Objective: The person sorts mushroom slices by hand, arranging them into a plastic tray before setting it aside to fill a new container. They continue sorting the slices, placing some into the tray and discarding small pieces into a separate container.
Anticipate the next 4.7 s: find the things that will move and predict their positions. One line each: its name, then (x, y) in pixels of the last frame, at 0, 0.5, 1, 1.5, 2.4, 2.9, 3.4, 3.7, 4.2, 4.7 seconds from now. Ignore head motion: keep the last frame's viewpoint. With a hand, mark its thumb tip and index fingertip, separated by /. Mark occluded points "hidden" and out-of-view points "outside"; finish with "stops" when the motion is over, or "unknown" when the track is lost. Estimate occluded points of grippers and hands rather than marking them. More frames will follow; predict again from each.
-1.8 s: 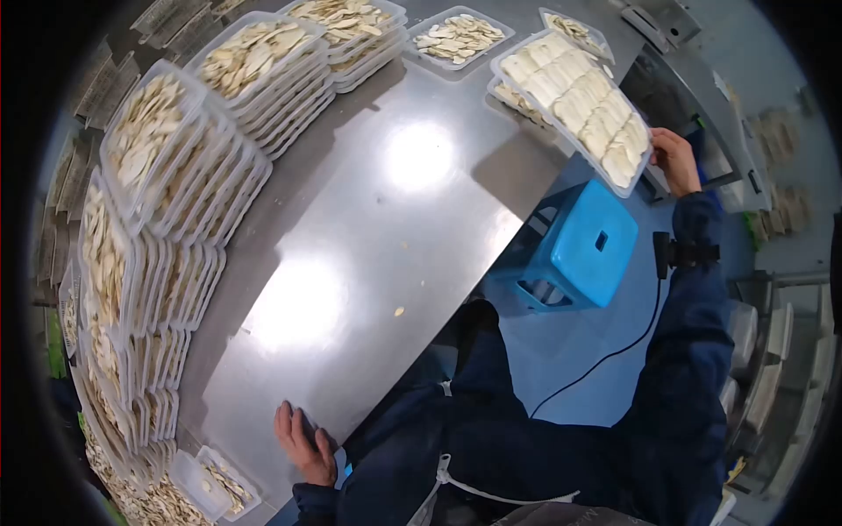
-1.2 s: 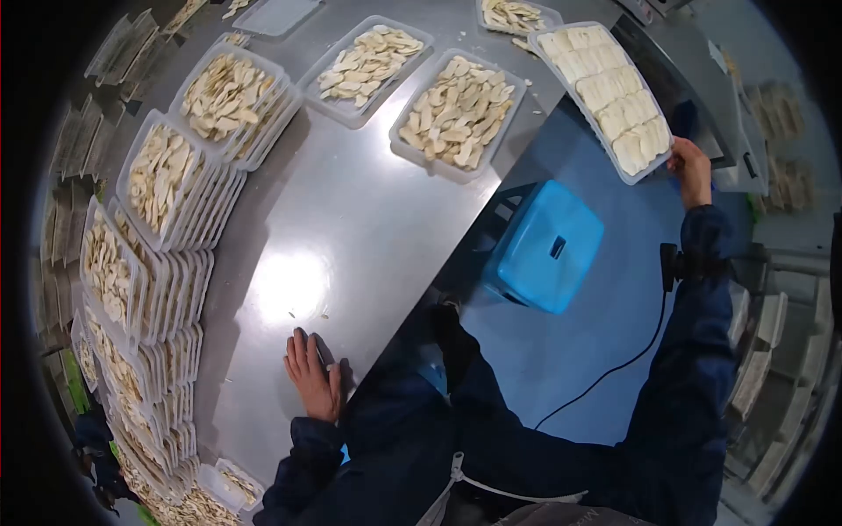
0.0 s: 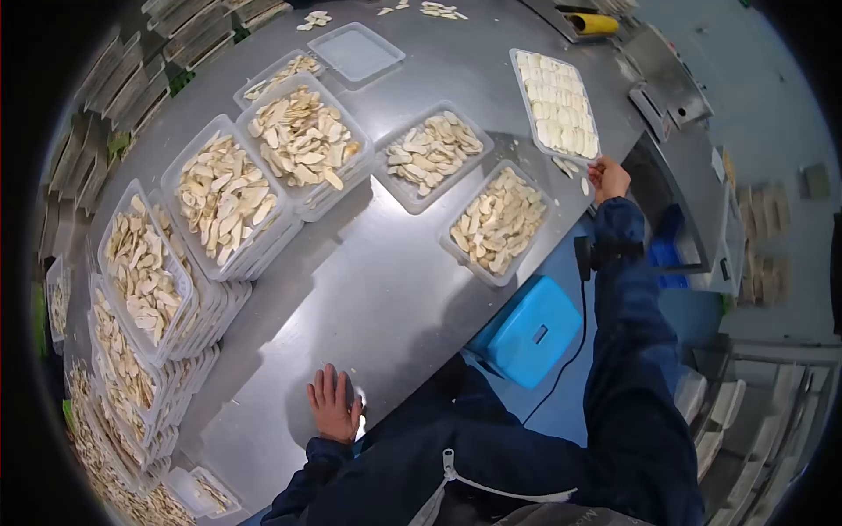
tray of neatly arranged mushroom slices: (556, 105) (509, 52) (501, 48) (502, 51) (492, 47) stops
right hand: (598, 159)/(594, 160) (546, 93)/(543, 94) (532, 76)/(526, 78) (533, 76)/(525, 79) (520, 65)/(517, 71) (598, 183)/(596, 178) (588, 212)/(582, 204) (567, 203)/(562, 203) stops

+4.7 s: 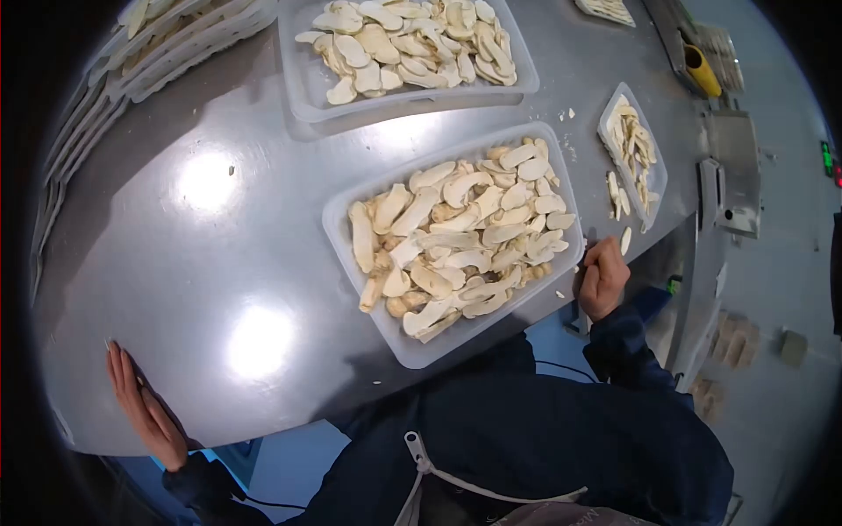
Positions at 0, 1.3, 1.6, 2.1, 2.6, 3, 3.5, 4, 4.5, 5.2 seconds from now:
oval mushroom slice: (625, 241) (625, 241) (625, 241) (629, 237) (641, 235) (694, 249) (718, 157) hidden hidden hidden
left hand: (138, 386)/(121, 347) (209, 377)/(189, 358) (213, 379)/(193, 362) (211, 379)/(196, 363) (213, 390)/(205, 370) (216, 391)/(208, 373) (221, 386)/(209, 368) stops
right hand: (595, 262)/(592, 262) (660, 216)/(665, 210) (636, 253)/(643, 241) (640, 246)/(643, 237) (657, 242)/(663, 232) (702, 257)/(715, 249) (726, 178)/(734, 166) (627, 211)/(631, 200) (683, 184)/(690, 176) (624, 204)/(627, 200)

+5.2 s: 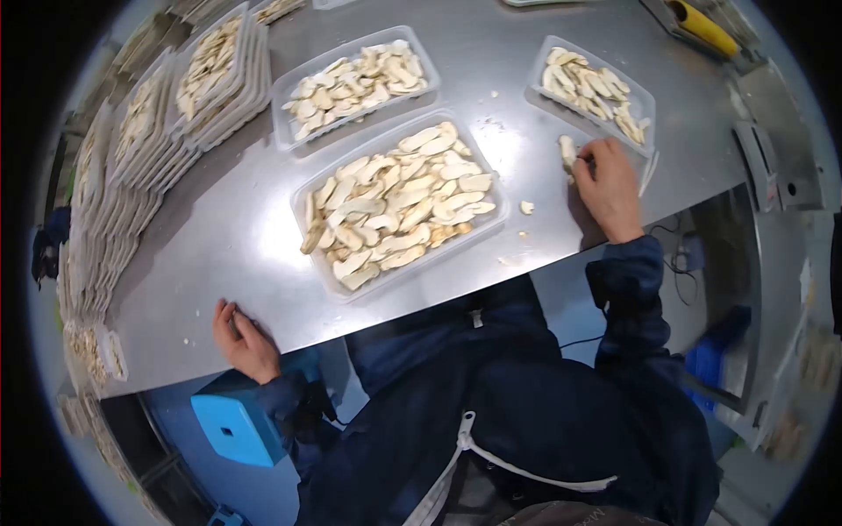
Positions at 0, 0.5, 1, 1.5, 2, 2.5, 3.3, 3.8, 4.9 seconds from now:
curved mushroom slice: (567, 150) (564, 156) (633, 132) hidden hidden hidden hidden hidden hidden
small narrow mushroom slice: (571, 175) (571, 175) (571, 175) (580, 191) (647, 122) hidden hidden hidden hidden
left hand: (235, 315)/(232, 305) (235, 316)/(230, 305) (235, 316)/(229, 305) (235, 313)/(230, 305) (248, 312)/(241, 295) (270, 292)/(263, 269) (433, 331)/(448, 334) (454, 328)/(466, 330) (472, 292)/(502, 288)
right hand: (581, 160)/(588, 156) (568, 163)/(579, 158) (603, 139)/(604, 128) (591, 192)/(585, 181) (654, 109)/(653, 102) (584, 178)/(575, 161) (581, 155)/(571, 123) (513, 118)/(497, 91) (487, 326)/(479, 331)

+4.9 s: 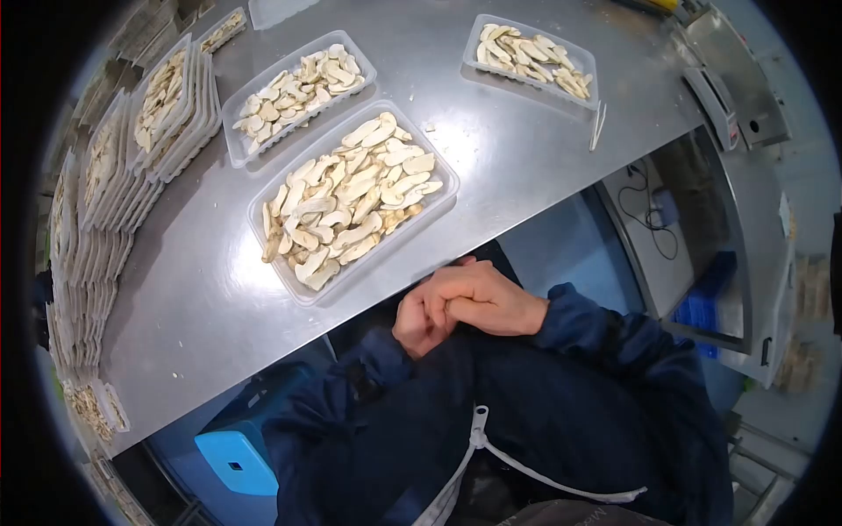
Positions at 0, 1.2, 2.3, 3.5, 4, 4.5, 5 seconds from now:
handful of small mushroom scraps: hidden (429, 301) (240, 443) (240, 425) (222, 407) (210, 455) (204, 468)
left hand: (439, 274)/(470, 266) (425, 282)/(459, 279) (234, 432)/(236, 420) (234, 427)/(227, 414) (214, 412)/(209, 399) (209, 453)/(201, 449) (210, 471)/(200, 464)
right hand: (454, 300)/(447, 307) (403, 127)/(388, 146) (414, 173)/(378, 159) (225, 363)/(208, 340) (174, 401)/(179, 407) (228, 443)/(220, 444) (287, 393)/(263, 390)

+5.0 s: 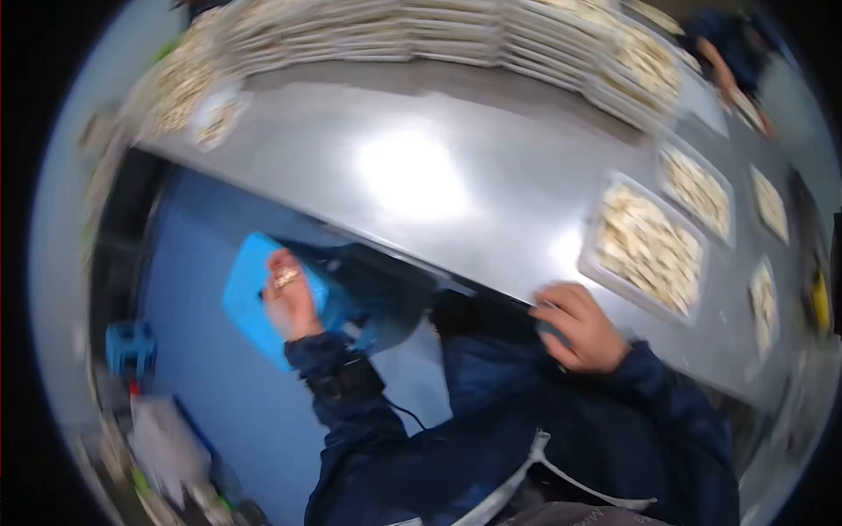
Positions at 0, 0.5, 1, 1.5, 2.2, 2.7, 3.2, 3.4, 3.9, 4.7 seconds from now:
clear ribbed plastic tray: (696, 189) (696, 189) (696, 189) (696, 189) (696, 189) (696, 189) (696, 189) (696, 189) (696, 189) (750, 217)
batch of loose mushroom slices: (696, 189) (696, 189) (696, 189) (696, 189) (696, 189) (696, 189) (696, 189) (696, 189) (696, 189) (747, 217)
handful of small mushroom scraps: (286, 276) (471, 226) (677, 173) (760, 292) (798, 296) hidden hidden hidden hidden hidden
metal tweezers: (753, 367) (753, 367) (753, 367) (753, 367) (753, 367) (753, 367) (760, 371) (773, 367) (776, 349) (776, 349)
left hand: (267, 277)/(265, 260) (443, 212)/(464, 186) (675, 146)/(693, 139) (766, 272)/(772, 272) (807, 284)/(804, 285) (813, 310)/(807, 295) (715, 197)/(686, 168) (600, 230)/(580, 209) (620, 261)/(614, 237) (621, 263)/(617, 233)
right hand: (549, 336)/(539, 314) (657, 378)/(661, 368) (734, 363)/(739, 357) (738, 374)/(743, 371) (744, 382)/(750, 378) (748, 383)/(754, 378) (760, 386)/(767, 375) (768, 379)/(775, 367) (785, 310)/(785, 294) (754, 258)/(754, 261)

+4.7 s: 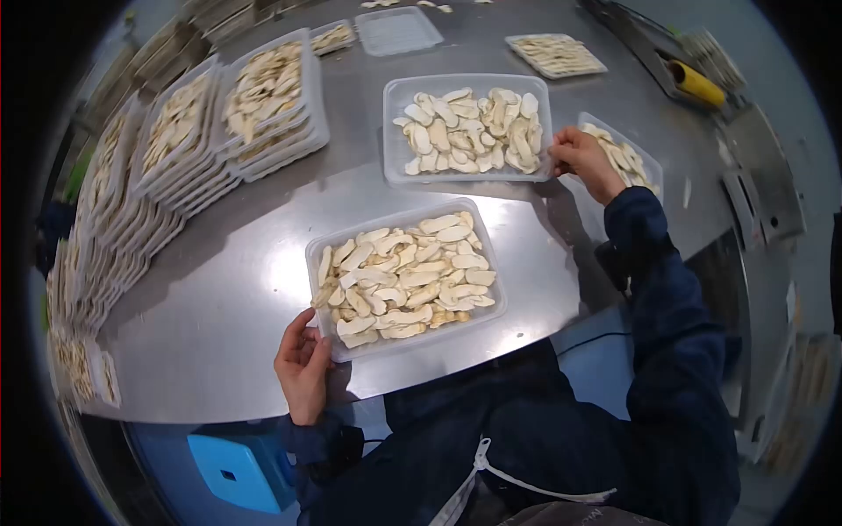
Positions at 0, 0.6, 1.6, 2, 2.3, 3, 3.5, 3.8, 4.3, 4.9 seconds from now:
clear ribbed plastic tray: (468, 129) (533, 133) (560, 109) (286, 269) (224, 312) (194, 299) (187, 300) stops
batch of loose mushroom slices: (468, 131) (533, 137) (528, 171) stops
left hand: (328, 339)/(314, 310) (322, 333)/(309, 305) (304, 327)/(298, 301) (277, 351)/(264, 310) (215, 359)/(208, 334) (244, 359)/(230, 332) (270, 346)/(261, 323) (335, 337)/(319, 307) (315, 324)/(304, 304) (329, 308)/(323, 300)
right hand: (549, 147)/(552, 150) (582, 169)/(582, 173) (631, 182)/(638, 189) (380, 364)/(385, 354) (414, 342)/(394, 315) (548, 285)/(545, 273) (543, 277)/(538, 259) (524, 285)/(520, 259) (529, 272)/(522, 253) (531, 277)/(525, 260)

